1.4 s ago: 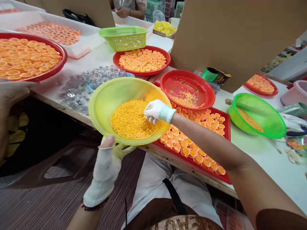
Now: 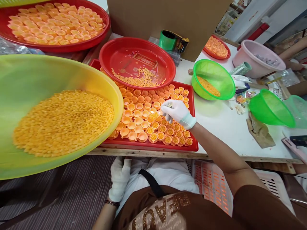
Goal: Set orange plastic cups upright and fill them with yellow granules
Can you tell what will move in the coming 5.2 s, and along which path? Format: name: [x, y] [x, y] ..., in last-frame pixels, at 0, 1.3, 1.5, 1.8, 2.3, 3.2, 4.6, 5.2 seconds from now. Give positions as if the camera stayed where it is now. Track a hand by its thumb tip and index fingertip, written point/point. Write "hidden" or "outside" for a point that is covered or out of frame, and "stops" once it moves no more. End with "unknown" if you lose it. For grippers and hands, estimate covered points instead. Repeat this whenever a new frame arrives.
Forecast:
small translucent plastic spoon: [160, 113] [164, 111] [160, 112] [163, 111] [144, 99] [123, 109] [94, 116] [137, 124]
left hand: [129, 155]/[128, 153] [130, 155]/[129, 154] [130, 154]/[129, 153] [126, 167]/[127, 166] [104, 158]/[109, 152] [119, 151]/[117, 145] [118, 151]/[115, 144] [128, 153]/[125, 146]
right hand: [161, 108]/[162, 110] [167, 107]/[168, 108] [163, 109]/[163, 111] [167, 107]/[167, 109] [152, 92]/[149, 95] [128, 100]/[131, 103] [98, 108]/[104, 108] [142, 124]/[142, 129]

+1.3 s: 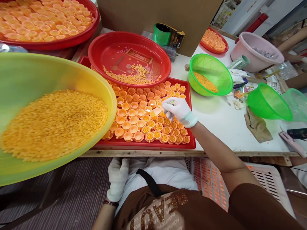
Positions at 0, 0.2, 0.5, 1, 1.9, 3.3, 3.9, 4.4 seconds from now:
small translucent plastic spoon: [159, 110] [155, 111] [158, 110] [136, 99] [113, 109] [81, 118] [131, 125] [73, 129]
left hand: [127, 156]/[126, 154] [126, 155]/[126, 153] [122, 168]/[123, 167] [96, 161]/[103, 154] [113, 154]/[110, 147] [112, 153]/[108, 146] [122, 155]/[119, 148] [114, 158]/[105, 148]
right hand: [162, 105]/[163, 107] [158, 107]/[158, 109] [162, 105]/[163, 107] [144, 91]/[141, 93] [118, 100]/[121, 103] [85, 109]/[92, 109] [135, 125]/[136, 129] [73, 119]/[72, 124]

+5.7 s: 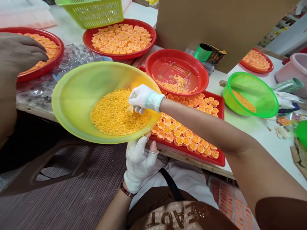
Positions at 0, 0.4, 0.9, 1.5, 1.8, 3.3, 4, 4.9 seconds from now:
small translucent plastic spoon: [130, 109] [135, 108] [176, 127] [132, 111] [129, 114] [129, 116] [171, 116] [127, 118]
left hand: [153, 143]/[150, 134] [154, 146]/[152, 137] [159, 152]/[161, 146] [152, 146]/[150, 135] [152, 146]/[150, 136] [150, 145]/[148, 134] [155, 147]/[153, 138] [149, 144]/[146, 137]
right hand: [129, 104]/[129, 103] [137, 101]/[143, 101] [179, 125]/[179, 127] [132, 104]/[131, 107] [130, 109]/[132, 108] [129, 112]/[130, 111] [174, 110]/[175, 112] [127, 113]/[130, 113]

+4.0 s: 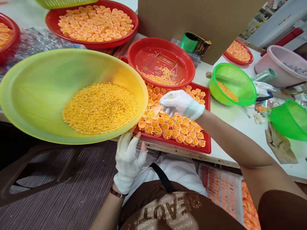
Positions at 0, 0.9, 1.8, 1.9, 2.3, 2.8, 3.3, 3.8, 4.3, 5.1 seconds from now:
small translucent plastic spoon: [156, 110] [108, 115] [162, 108] [162, 109] [164, 108] [159, 104] [112, 113] [125, 97] [148, 116] [131, 100]
left hand: [142, 143]/[140, 134] [135, 141]/[131, 134] [142, 144]/[141, 135] [142, 144]/[141, 135] [142, 144]/[141, 135] [135, 143]/[131, 135] [131, 142]/[124, 136] [136, 143]/[133, 134] [140, 142]/[139, 134] [146, 140]/[143, 130]
right hand: [160, 103]/[161, 105] [107, 110]/[109, 109] [165, 104]/[165, 105] [165, 104]/[165, 105] [167, 104]/[167, 105] [164, 100]/[162, 102] [112, 106]/[111, 107] [129, 89]/[133, 89] [150, 113]/[151, 115] [134, 94]/[133, 95]

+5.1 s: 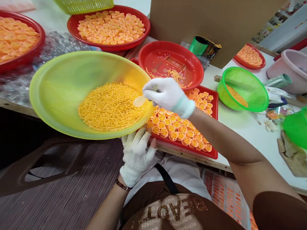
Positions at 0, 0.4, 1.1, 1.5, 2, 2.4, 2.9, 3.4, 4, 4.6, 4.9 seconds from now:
small translucent plastic spoon: [142, 100] [122, 111] [176, 105] [156, 90] [123, 109] [166, 95] [184, 103] [141, 94] [137, 98] [191, 106] [183, 92]
right hand: [145, 95]/[144, 95] [123, 105]/[128, 103] [181, 100]/[180, 102] [162, 89]/[159, 92] [123, 102]/[125, 104] [169, 89]/[172, 91] [188, 99]/[188, 101] [144, 87]/[143, 90] [139, 91]/[146, 91] [195, 105]/[194, 107] [187, 90]/[183, 94]

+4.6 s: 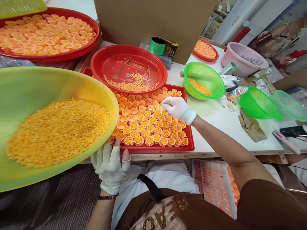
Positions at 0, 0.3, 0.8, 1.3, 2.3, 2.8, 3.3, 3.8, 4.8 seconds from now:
small translucent plastic spoon: [159, 109] [142, 98] [77, 133] [119, 109] [82, 127] [91, 115] [163, 102] [98, 104] [160, 97]
right hand: [163, 106]/[163, 108] [144, 96]/[143, 100] [74, 127]/[77, 128] [122, 101]/[125, 102] [78, 118]/[80, 124] [96, 103]/[99, 104] [166, 98]/[166, 100] [99, 95]/[101, 98] [163, 91]/[166, 92]

